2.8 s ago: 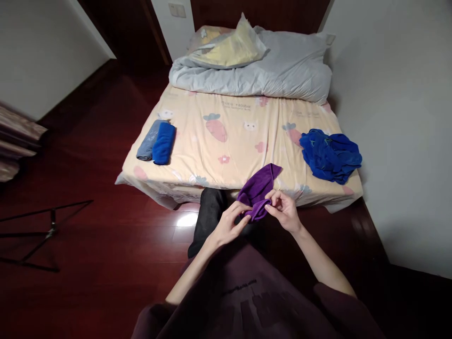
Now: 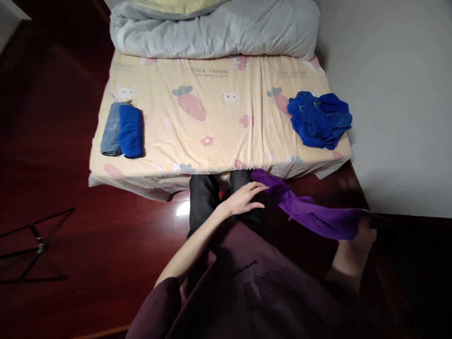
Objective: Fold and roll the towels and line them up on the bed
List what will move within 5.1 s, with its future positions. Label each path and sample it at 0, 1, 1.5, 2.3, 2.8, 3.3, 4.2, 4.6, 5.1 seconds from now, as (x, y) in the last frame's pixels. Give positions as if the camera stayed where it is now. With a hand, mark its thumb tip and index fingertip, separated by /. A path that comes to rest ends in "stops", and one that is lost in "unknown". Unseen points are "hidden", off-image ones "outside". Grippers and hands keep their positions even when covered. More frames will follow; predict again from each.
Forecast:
purple towel: hidden (229, 182) (131, 185) (202, 166) (202, 168) (216, 136) (216, 133) (215, 132) (217, 139)
left hand: (265, 208)/(270, 190) (181, 150)/(197, 147) unknown

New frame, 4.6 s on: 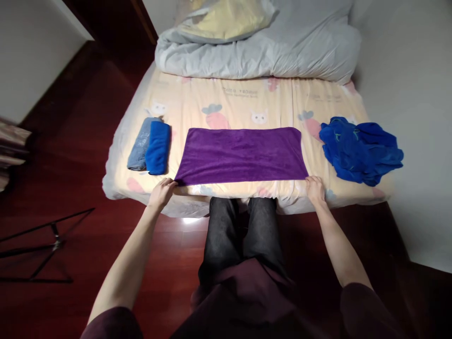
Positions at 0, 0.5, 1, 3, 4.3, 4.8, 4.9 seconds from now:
left hand: (174, 186)/(178, 187) (167, 190)/(172, 190) (219, 169)/(217, 158) (221, 172)/(219, 164) stops
right hand: (307, 181)/(302, 180) (311, 193)/(306, 190) (244, 171)/(242, 160) (304, 127)/(301, 130) (308, 188)/(308, 191) (279, 170)/(281, 160) (283, 169)/(286, 161)

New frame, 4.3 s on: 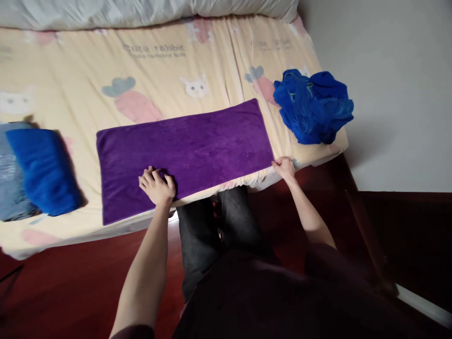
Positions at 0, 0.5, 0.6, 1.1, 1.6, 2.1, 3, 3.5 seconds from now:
purple towel: (191, 157) (191, 156) (188, 155) (197, 150) (199, 149) (196, 149) (188, 158) (188, 158)
left hand: (167, 176)/(162, 170) (167, 175)/(162, 168) (166, 176)/(160, 168) (138, 176)/(127, 163) (135, 142)/(123, 132) (113, 133)/(98, 128) (200, 236)/(197, 223) (215, 204)/(215, 199)
right hand: (272, 163)/(273, 167) (237, 154)/(236, 141) (241, 151)/(243, 139) (252, 147)/(255, 135) (234, 121)/(235, 109) (245, 107)/(249, 98) (257, 164)/(253, 156) (206, 157)/(201, 156)

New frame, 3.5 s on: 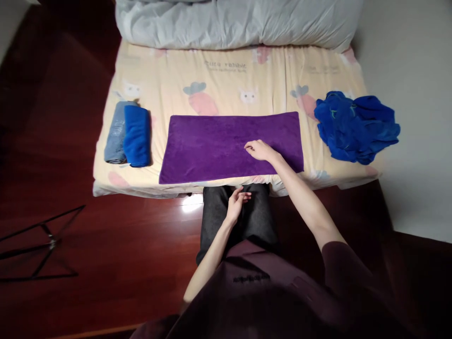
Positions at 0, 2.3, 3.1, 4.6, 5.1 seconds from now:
purple towel: (232, 147) (222, 116) (266, 102) (225, 81) (231, 143)
left hand: (246, 190)/(245, 187) (133, 116)/(139, 130) outside (138, 31)/(119, 17) (198, 173)/(195, 167)
right hand: (247, 149)/(243, 148) (286, 11)/(294, 26) (425, 33)/outside (306, 54)/(317, 54) (265, 166)/(272, 167)

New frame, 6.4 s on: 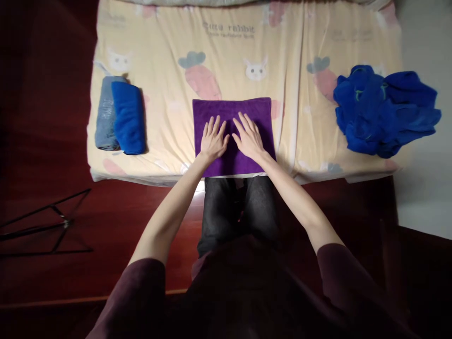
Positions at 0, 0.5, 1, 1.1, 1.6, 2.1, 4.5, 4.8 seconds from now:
left hand: (232, 135)/(227, 122) (215, 111)/(205, 98) (223, 135)/(218, 122) (217, 138)/(212, 127) (206, 183)/(203, 168) (203, 174)/(197, 176) (197, 157)/(196, 160) (195, 157)/(196, 159)
right hand: (232, 133)/(231, 118) (249, 104)/(252, 93) (242, 135)/(241, 122) (253, 136)/(254, 124) (276, 178)/(277, 166) (271, 167)/(274, 166) unknown

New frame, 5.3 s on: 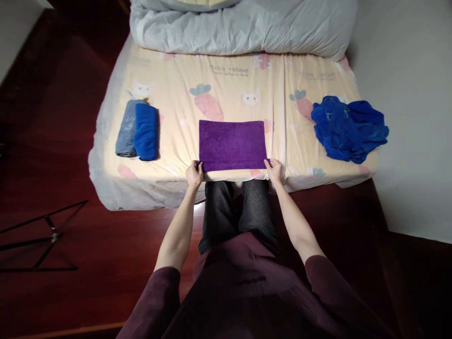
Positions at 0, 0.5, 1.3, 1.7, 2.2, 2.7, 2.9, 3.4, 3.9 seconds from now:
left hand: (202, 163)/(201, 164) (209, 165)/(207, 157) (206, 169)/(215, 160) (205, 171)/(212, 163) (200, 176)/(207, 166) (204, 166)/(204, 165) stops
right hand: (264, 159)/(266, 163) (259, 161)/(258, 154) (259, 169)/(248, 162) (266, 167)/(255, 163) (268, 171)/(259, 166) (265, 163)/(264, 161) (264, 161)/(266, 160) (265, 161)/(267, 162) (264, 159)/(273, 165)

